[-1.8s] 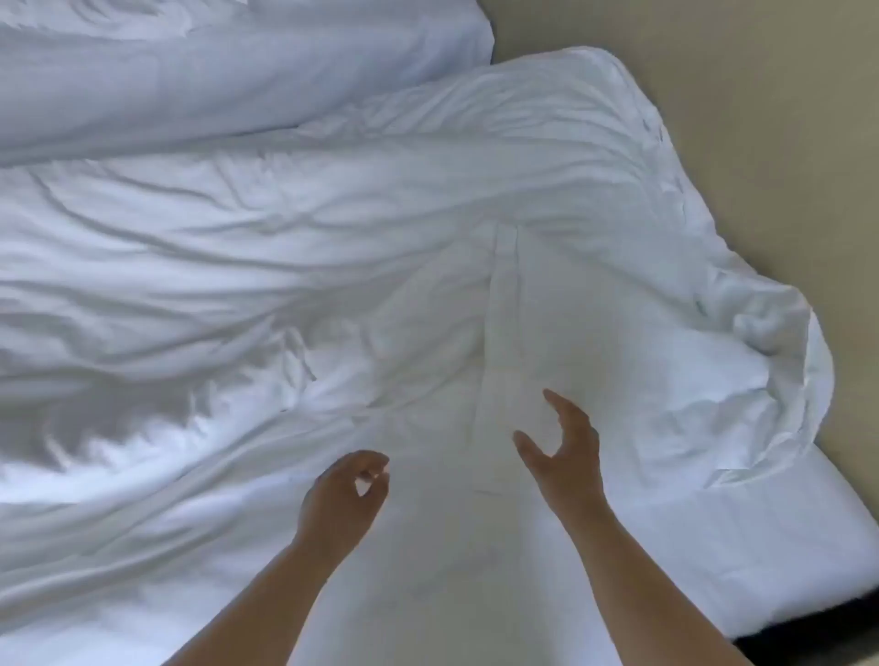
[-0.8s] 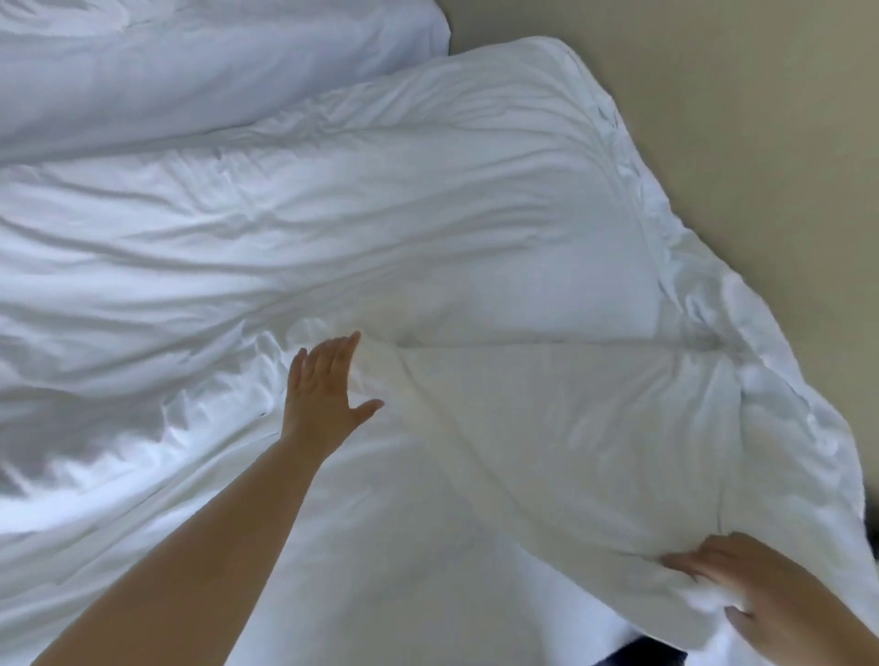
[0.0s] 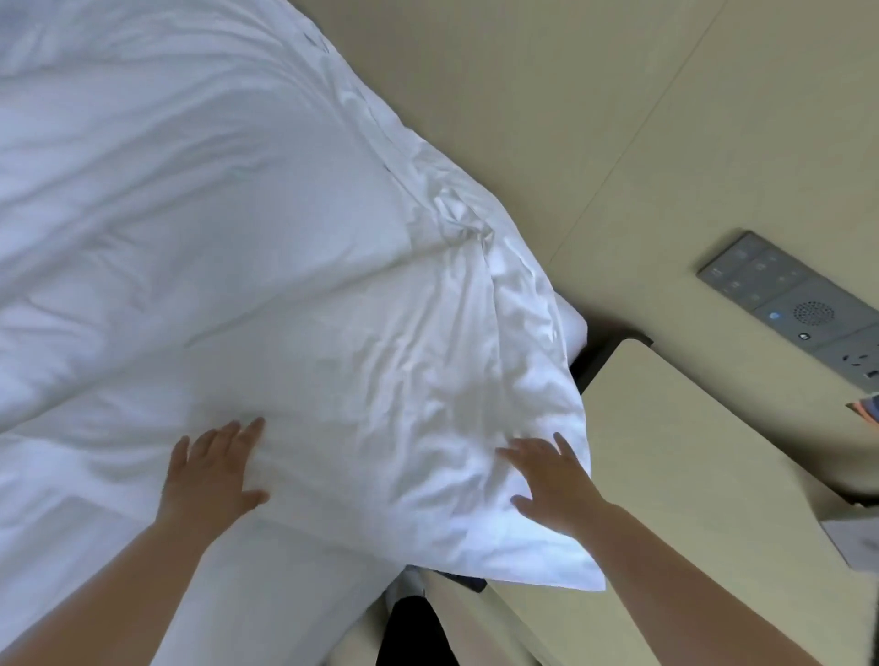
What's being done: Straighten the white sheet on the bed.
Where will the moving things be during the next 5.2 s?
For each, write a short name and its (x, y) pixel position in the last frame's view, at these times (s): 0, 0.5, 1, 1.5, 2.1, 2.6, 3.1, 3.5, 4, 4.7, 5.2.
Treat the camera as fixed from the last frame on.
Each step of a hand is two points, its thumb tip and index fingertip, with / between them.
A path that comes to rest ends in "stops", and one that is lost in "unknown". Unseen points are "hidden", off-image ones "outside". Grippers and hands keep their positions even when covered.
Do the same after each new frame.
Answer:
white duvet: (275, 302) (316, 302) (306, 363) (4, 430) outside outside hidden hidden hidden hidden hidden
left hand: (273, 476)/(258, 403) (264, 508)/(279, 479) (447, 575)/(436, 534) outside outside outside unknown
right hand: (507, 486)/(495, 433) (561, 436)/(565, 422) (646, 381)/(645, 337) outside/(207, 594) outside outside unknown

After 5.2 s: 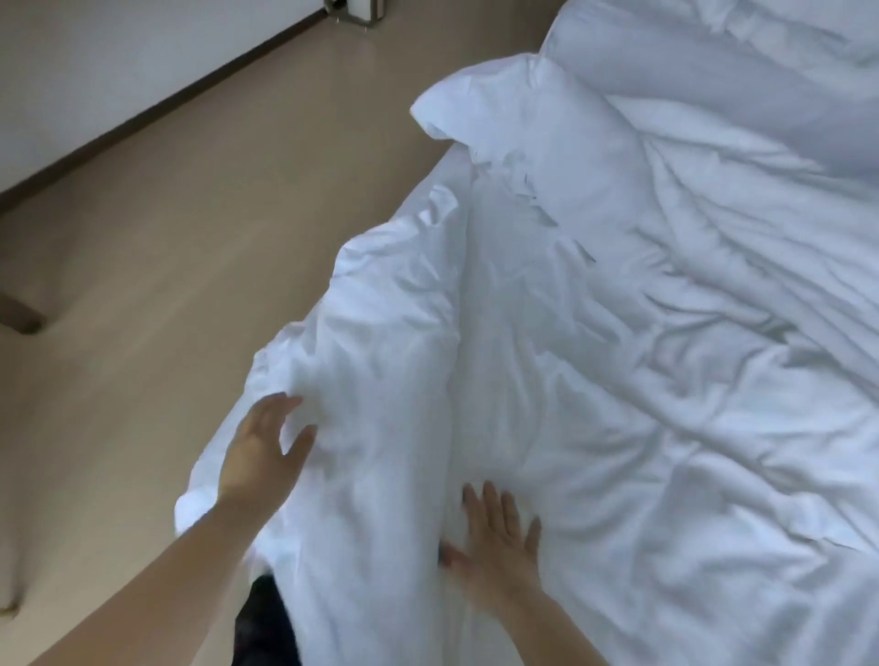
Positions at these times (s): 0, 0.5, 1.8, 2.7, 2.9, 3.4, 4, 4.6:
white duvet: (604, 378) (555, 378) (480, 397) (684, 459) (684, 459) (684, 459) (684, 459) (533, 88)
left hand: (308, 429)/(293, 397) (384, 316)/(369, 296) (224, 387)/(194, 403) (158, 271)/(131, 269) (211, 194)/(194, 197) (445, 126)/(472, 127) (433, 171)/(500, 205) (403, 173)/(437, 163)
right hand: (437, 538)/(487, 465) (438, 502)/(476, 466) (348, 531)/(390, 476) (283, 332)/(343, 341) (303, 322)/(346, 341) (386, 234)/(455, 262) (399, 203)/(433, 256) (381, 153)/(392, 168)

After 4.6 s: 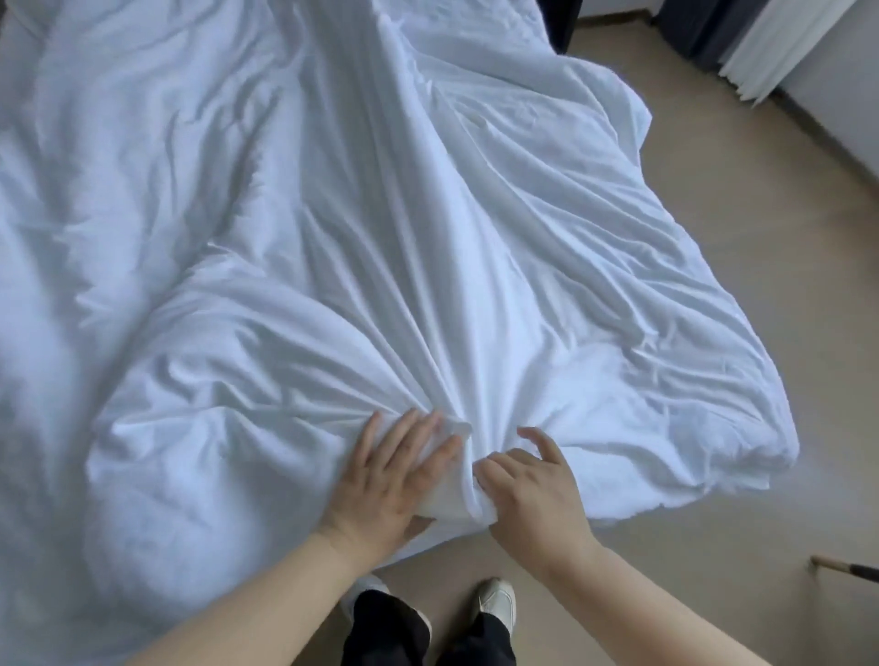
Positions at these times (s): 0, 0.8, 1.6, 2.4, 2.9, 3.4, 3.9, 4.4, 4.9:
white duvet: (385, 268) (557, 312) (439, 278) (191, 259) (136, 287) outside outside outside outside
left hand: (438, 504)/(454, 413) (493, 519)/(548, 475) (530, 533)/(527, 482) outside/(1, 510) outside outside outside outside outside
right hand: (512, 485)/(484, 484) (732, 415)/(749, 429) (591, 422)/(600, 369) (119, 464)/(158, 395) (127, 440)/(153, 376) (32, 596)/(104, 528) (51, 569)/(52, 496) outside outside

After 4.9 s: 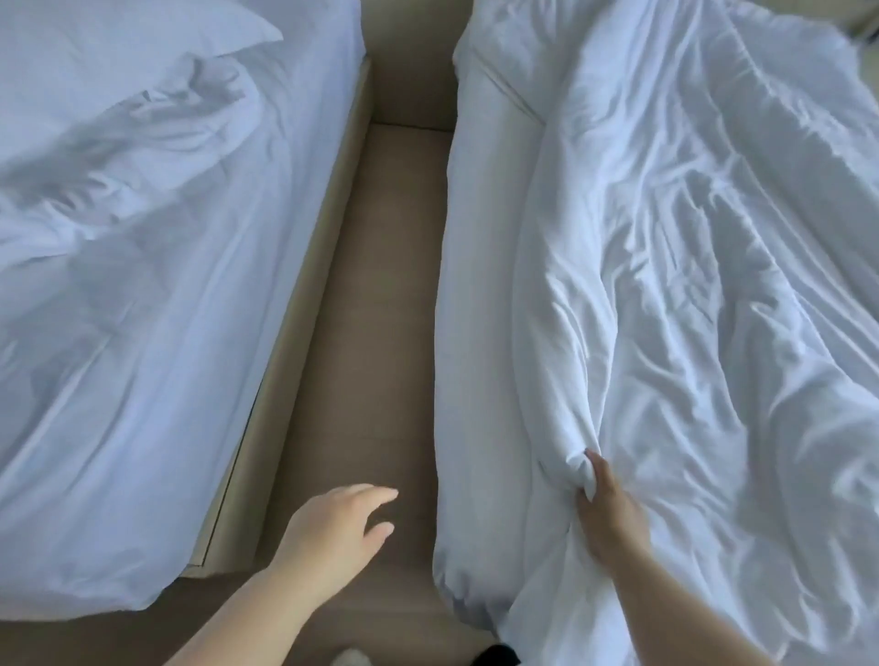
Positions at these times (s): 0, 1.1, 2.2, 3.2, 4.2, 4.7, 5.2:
white duvet: (700, 330) (727, 258) (731, 213) (639, 176) (647, 124) (640, 90) (586, 49)
left hand: (397, 498)/(407, 458) (556, 320)/(597, 302) (584, 264)/(596, 252) (499, 196)/(518, 197) (514, 137)/(545, 144) (540, 102)/(541, 113) (507, 57)/(511, 66)
right hand: (580, 486)/(583, 447) (707, 431)/(714, 439) (654, 294)/(647, 281) (500, 253)/(529, 256) (616, 176)/(641, 159) (618, 116)/(623, 117) (519, 82)/(523, 88)

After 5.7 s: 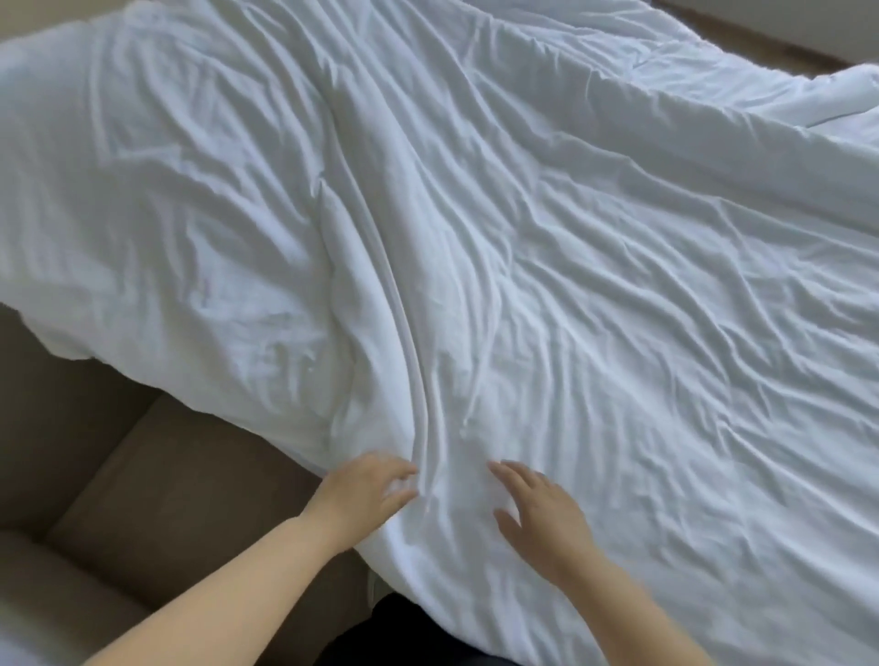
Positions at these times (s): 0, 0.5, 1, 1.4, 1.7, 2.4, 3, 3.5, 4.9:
white duvet: (508, 302) (508, 302) (306, 175) (266, 172) (247, 191) (137, 113) (85, 76) (73, 89) (160, 75)
left hand: (430, 475)/(421, 451) (227, 339)/(187, 327) (163, 280)/(110, 262) (62, 251)/(54, 270) outside outside outside outside outside
right hand: (492, 497)/(480, 443) (361, 359)/(345, 315) (353, 341)/(359, 308) (322, 316)/(345, 308) (236, 355)/(259, 342) (84, 133)/(98, 76) (129, 167)/(154, 127) (108, 178)/(126, 131) outside

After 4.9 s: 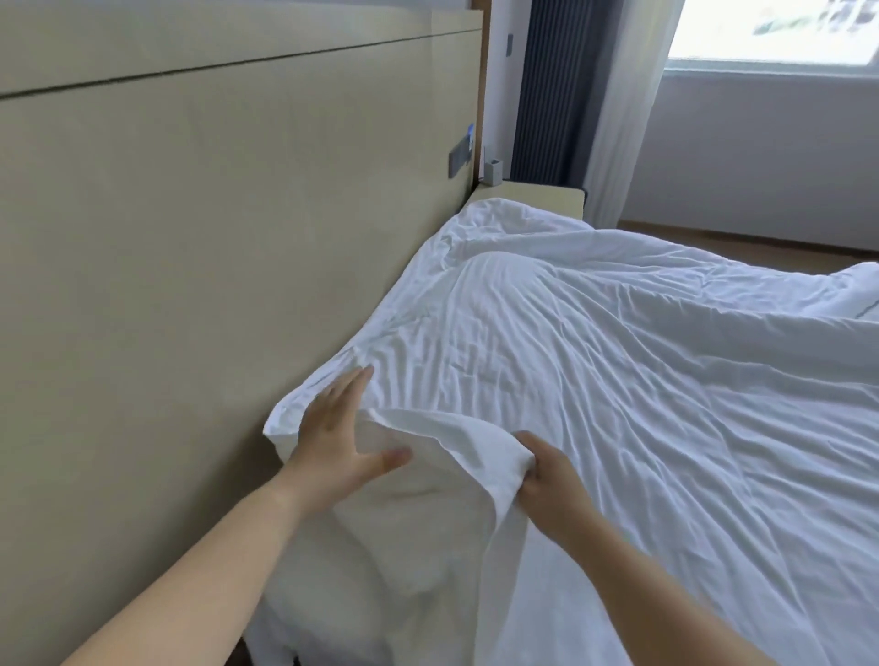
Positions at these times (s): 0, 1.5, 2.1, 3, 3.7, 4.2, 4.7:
white duvet: (618, 426) (536, 310) (566, 314) (665, 422) stops
left hand: (426, 446)/(376, 357) (424, 308)/(412, 303) (442, 293)/(439, 299) (442, 319)/(425, 306) (442, 336)/(418, 348) (705, 507)/(676, 490) outside
right hand: (492, 467)/(489, 465) (527, 316)/(548, 305) (584, 343)/(582, 352) (495, 343)/(504, 343) (689, 467)/(718, 447) outside outside

